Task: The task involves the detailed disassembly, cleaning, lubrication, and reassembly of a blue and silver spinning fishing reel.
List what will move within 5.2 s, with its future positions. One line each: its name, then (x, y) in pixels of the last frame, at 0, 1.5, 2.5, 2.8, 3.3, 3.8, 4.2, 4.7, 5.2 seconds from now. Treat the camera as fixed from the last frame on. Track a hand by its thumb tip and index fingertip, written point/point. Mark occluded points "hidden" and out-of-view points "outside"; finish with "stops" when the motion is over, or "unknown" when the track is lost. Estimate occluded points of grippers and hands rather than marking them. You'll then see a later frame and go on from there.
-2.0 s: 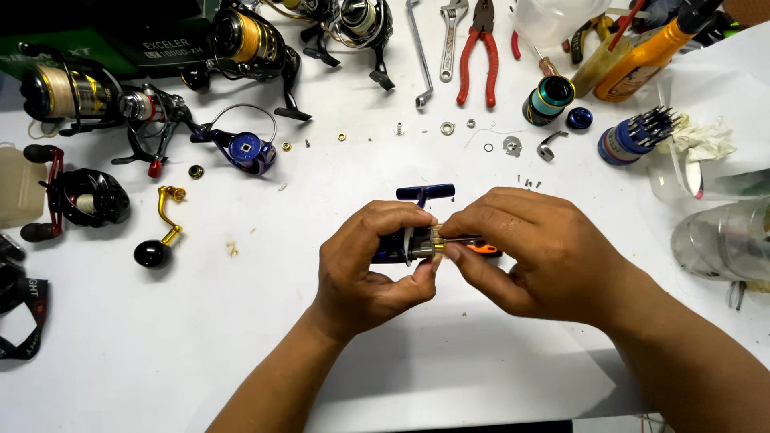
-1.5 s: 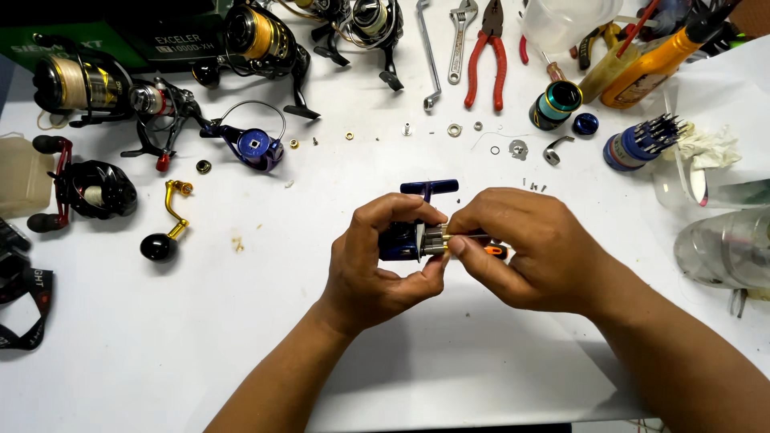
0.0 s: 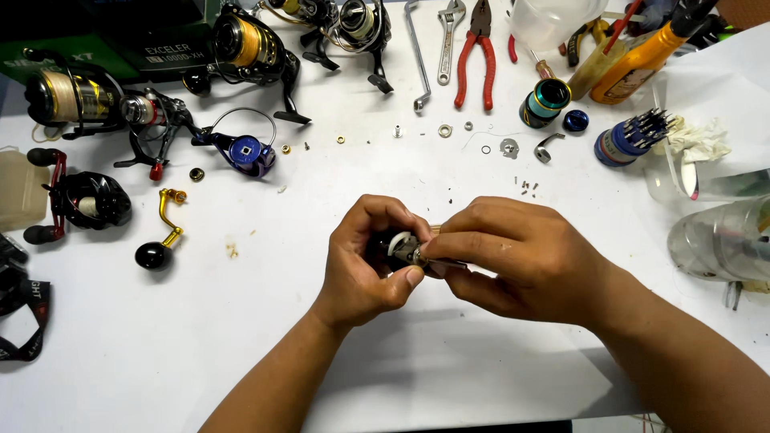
blue and silver spinning reel body: (399, 248) (391, 234) (386, 237) (390, 240) (393, 247) (378, 227) (381, 227) (381, 226) (384, 237)
left hand: (423, 270)/(405, 225) (414, 246)/(394, 221) (418, 257)/(402, 218) (421, 253)/(406, 220) (421, 265)/(410, 233) (379, 241)/(375, 214) (381, 240)/(378, 213) (380, 237)/(379, 210) (381, 252)/(384, 219)
right hand: (440, 262)/(430, 250) (448, 247)/(440, 230) (426, 238)/(429, 231) (425, 231)/(428, 228) (449, 253)/(428, 237) (550, 115)/(548, 107) (518, 143)/(515, 137) (510, 150)/(511, 139) (512, 151)/(511, 138)

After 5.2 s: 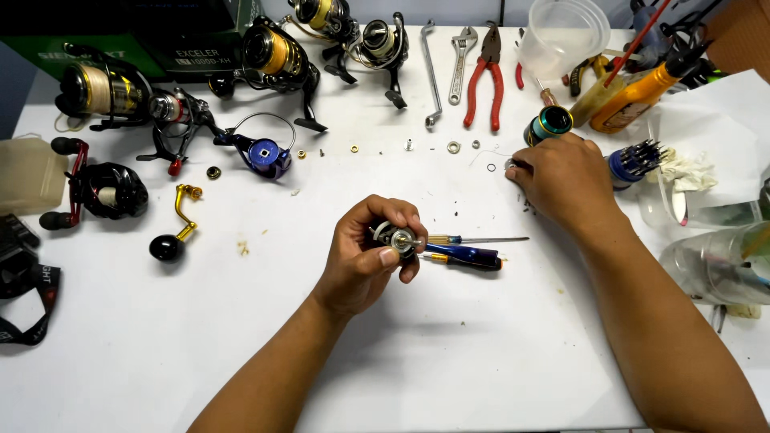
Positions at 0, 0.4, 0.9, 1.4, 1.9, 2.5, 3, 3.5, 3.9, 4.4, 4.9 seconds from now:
blue and silver spinning reel body: (398, 242) (396, 243) (397, 239) (400, 240) (418, 224) (433, 248) (419, 237) (418, 231) (423, 236) (435, 244) (438, 243)
small thin black ring: (491, 167) (491, 167) (491, 167) (491, 167) (491, 167) (491, 167) (491, 167) (489, 167) (483, 165) (463, 241) (462, 241)
left hand: (396, 255)/(399, 225) (395, 256)/(397, 226) (396, 252)/(399, 225) (397, 254)/(402, 225) (408, 226)/(419, 203) (422, 244)/(437, 227) (405, 235)/(420, 216) (406, 230)/(420, 211) (411, 234)/(426, 215) (428, 239)/(438, 222) (429, 239)/(442, 223)
right hand: (517, 170)/(516, 159) (523, 168)/(519, 157) (533, 161)/(527, 151) (512, 165)/(509, 156) (516, 180)/(498, 175) (539, 302)/(463, 259) (557, 147)/(553, 141) (500, 171)/(498, 164) (492, 166)/(492, 162) (472, 243)/(464, 236) (473, 241)/(461, 233)

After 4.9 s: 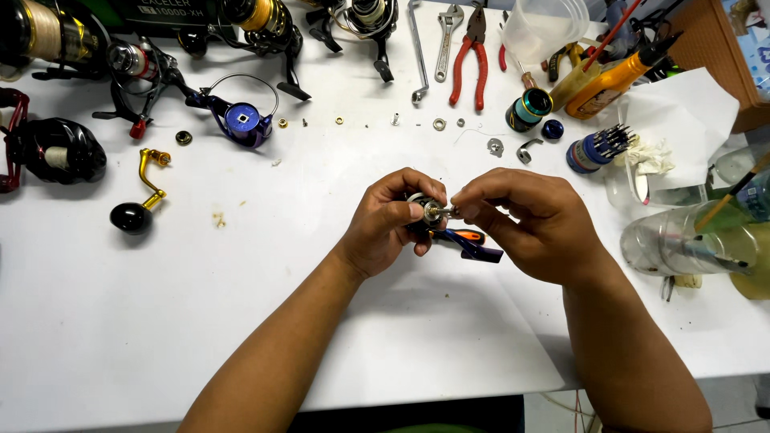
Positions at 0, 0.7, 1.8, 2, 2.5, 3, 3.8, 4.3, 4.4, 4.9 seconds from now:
small thin black ring: (455, 210) (439, 210) hidden hidden hidden hidden hidden hidden hidden hidden
right hand: (467, 209)/(457, 201) (457, 212)/(445, 200) (442, 230)/(443, 213) (443, 231)/(442, 211) (449, 229)/(448, 207) (562, 114)/(556, 108) (494, 149)/(499, 140) (491, 155)/(495, 147) (490, 155)/(495, 146) (504, 143)/(502, 133)

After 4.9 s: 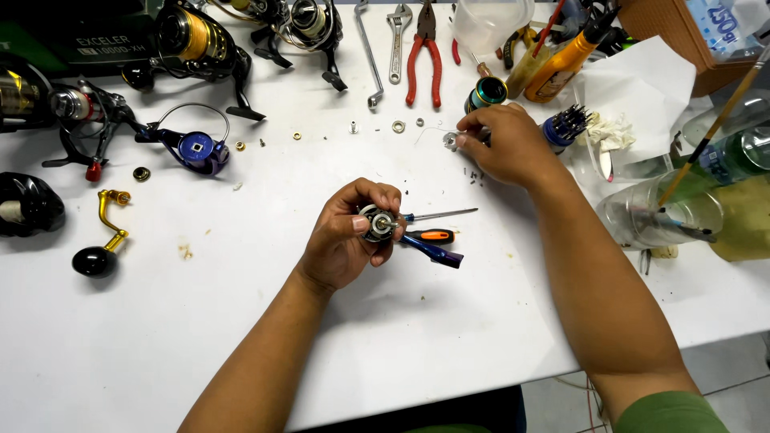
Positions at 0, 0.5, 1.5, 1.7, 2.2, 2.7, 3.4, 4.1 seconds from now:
blue and silver spinning reel body: (380, 225) (381, 226) (379, 212) stops
flat silver retaining plate: (451, 141) (451, 144) (454, 131) (451, 130) (448, 137) (426, 167) (396, 198) (386, 200)
left hand: (366, 224)/(384, 205) (366, 224)/(383, 207) (365, 205)/(382, 188) (363, 203)/(384, 183) (371, 190)/(383, 181) (367, 184)/(382, 182) (372, 190)/(382, 186) (375, 205)/(387, 189)
right hand: (464, 137)/(461, 128) (452, 153)/(459, 141) (458, 136)/(451, 121) (459, 131)/(455, 117) (455, 138)/(456, 128) (438, 171)/(431, 145) (414, 204)/(407, 184) (397, 210)/(397, 186)

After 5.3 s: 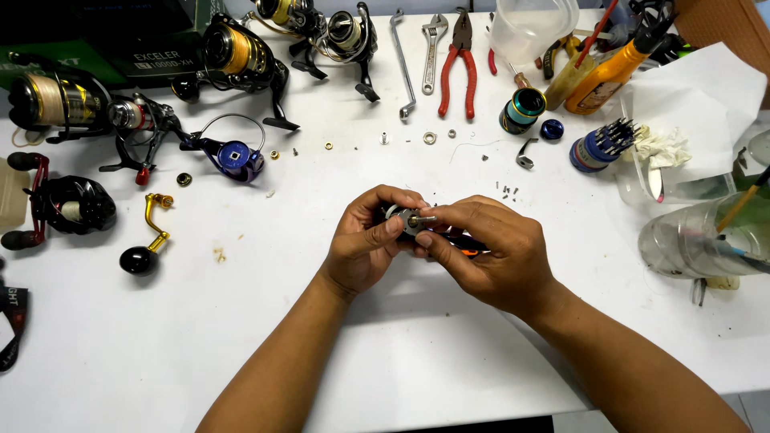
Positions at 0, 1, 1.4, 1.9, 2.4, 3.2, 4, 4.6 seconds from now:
blue and silver spinning reel body: (407, 225) (403, 228) (404, 230) (400, 246) (403, 252) (405, 251) (401, 254) (390, 238)
flat silver retaining plate: (410, 223) (407, 227) (408, 227) (405, 247) (409, 254) (415, 257) (412, 260) (412, 234)
left hand: (401, 217)/(411, 205) (397, 229)/(406, 210) (397, 228)/(405, 211) (395, 248)/(402, 229) (397, 260)/(402, 237) (410, 272)/(412, 238) (414, 277)/(408, 245) (427, 247)/(410, 224)
right hand: (420, 234)/(421, 213) (424, 233)/(413, 233) (428, 240)/(411, 233) (427, 253)/(415, 251) (430, 258)/(417, 257) (444, 258)/(425, 261) (460, 273)/(430, 261) (427, 238)/(430, 228)

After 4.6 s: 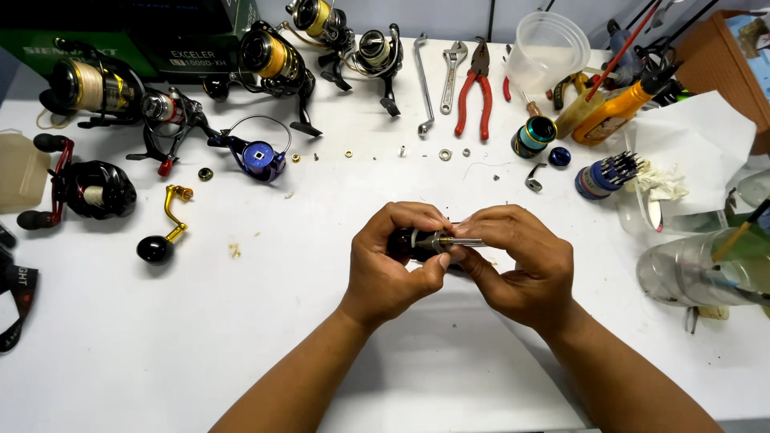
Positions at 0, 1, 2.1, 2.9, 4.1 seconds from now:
blue and silver spinning reel body: (416, 244) (425, 250) (444, 258) (431, 265) (376, 210)
flat silver retaining plate: (438, 242) (456, 244) (568, 240) (618, 226) (479, 205)
left hand: (451, 256)/(435, 232) (457, 248)/(445, 239) (476, 280)/(444, 250) (441, 294)/(434, 252) (374, 205)/(373, 184)
right hand: (453, 247)/(457, 237) (453, 263)/(465, 224) (474, 276)/(480, 241) (522, 265)/(527, 228) (460, 211)/(457, 192)

